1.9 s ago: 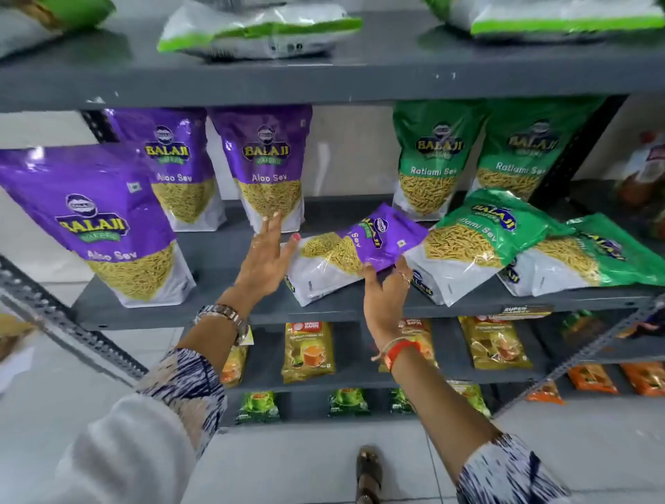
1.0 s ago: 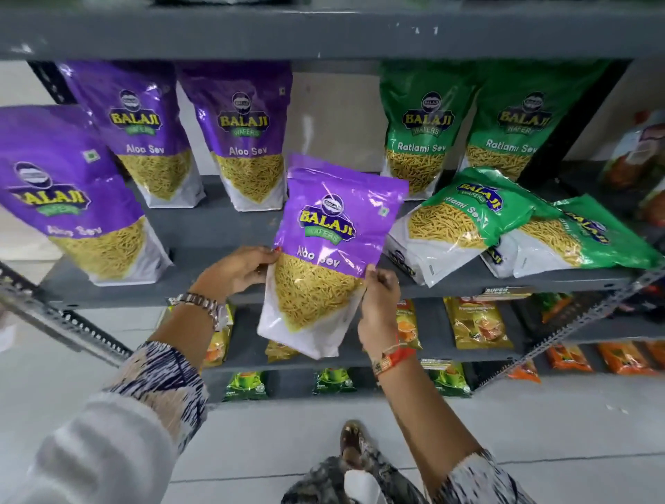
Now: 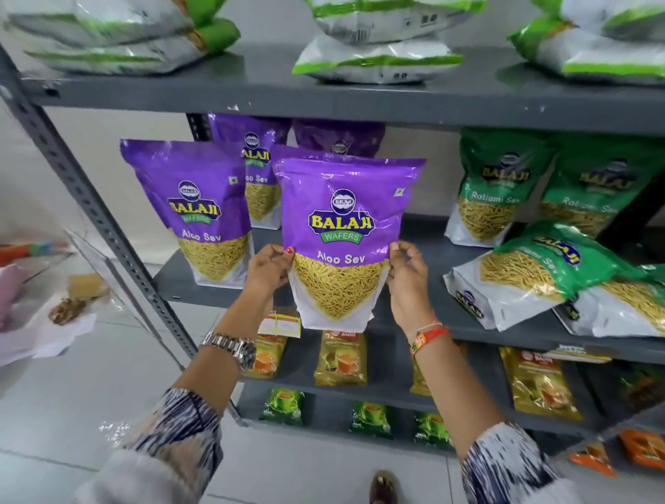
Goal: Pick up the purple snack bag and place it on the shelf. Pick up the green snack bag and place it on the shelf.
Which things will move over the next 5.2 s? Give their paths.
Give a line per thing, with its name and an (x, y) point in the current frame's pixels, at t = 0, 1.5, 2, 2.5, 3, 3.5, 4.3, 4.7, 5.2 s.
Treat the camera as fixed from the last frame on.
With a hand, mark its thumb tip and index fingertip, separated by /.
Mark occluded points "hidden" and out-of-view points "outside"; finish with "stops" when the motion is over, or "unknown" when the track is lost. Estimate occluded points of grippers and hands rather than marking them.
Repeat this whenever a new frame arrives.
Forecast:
purple Aloo Sev snack bag: (340, 241) (315, 242) stops
green Ratlami Sev snack bag: (530, 272) (525, 272) (518, 271) (530, 275) (526, 274) (499, 245) (502, 237) stops
green Ratlami Sev snack bag: (618, 304) (618, 304) (618, 304) (618, 304) (618, 304) (618, 304) (618, 304) (639, 304) (648, 319)
left hand: (291, 253)/(288, 255) (493, 238)/(484, 241) (499, 248)/(486, 251) (465, 276)/(479, 274) (454, 279)/(471, 278) (444, 249)/(447, 243) (624, 268)/(623, 262) (620, 264)/(596, 265) (611, 283)/(592, 281)
right hand: (390, 245)/(387, 247) (556, 292)/(555, 301) (555, 297)/(556, 298) (581, 305)/(586, 304) (583, 299)/(574, 290) (551, 261)/(548, 255) outside outside outside

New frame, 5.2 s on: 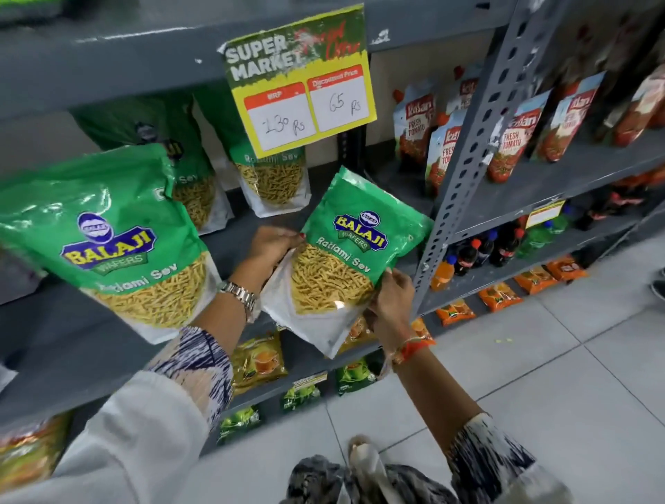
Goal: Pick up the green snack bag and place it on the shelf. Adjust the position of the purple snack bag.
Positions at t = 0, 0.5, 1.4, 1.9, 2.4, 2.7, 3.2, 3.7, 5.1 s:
green Ratlami Sev snack bag: (120, 258) (120, 258) (120, 258) (120, 258) (120, 258) (120, 258) (136, 259) (158, 250) (104, 269)
green Ratlami Sev snack bag: (343, 260) (316, 256) (299, 209) (307, 207) stops
left hand: (305, 238)/(297, 239) (248, 280)/(248, 275) (247, 237)/(244, 229) (282, 244)/(277, 231) (263, 275)/(251, 255) (107, 331)/(112, 341) (106, 297)/(118, 286) (132, 292)/(135, 279) outside
right hand: (383, 268)/(377, 271) (379, 242)/(373, 244) (350, 192)/(344, 190) (344, 212)/(337, 213) (353, 237)/(360, 235) (237, 303)/(247, 293) (201, 278)/(222, 265) (224, 270)/(237, 256) outside

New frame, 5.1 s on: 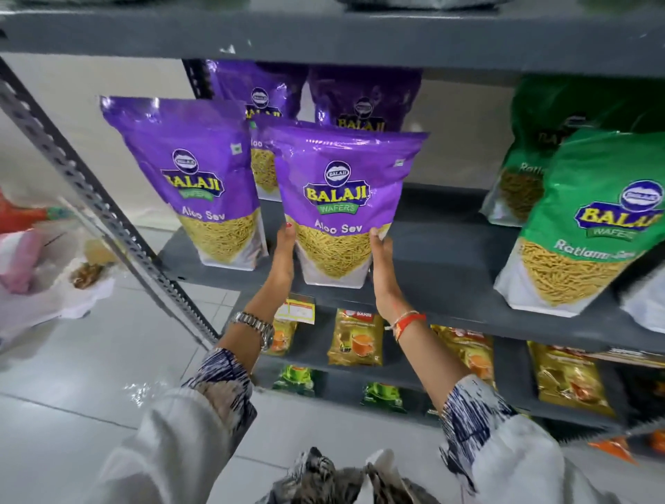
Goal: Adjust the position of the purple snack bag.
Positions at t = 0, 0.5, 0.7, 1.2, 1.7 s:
left hand: (296, 224)/(300, 229) (299, 214)/(304, 223) (248, 249)/(262, 249) (169, 204)/(169, 204) (179, 212)/(174, 208)
right hand: (367, 229)/(367, 227) (364, 232)/(370, 229) (355, 259)/(367, 255) (234, 226)/(271, 217) (233, 218)/(252, 215)

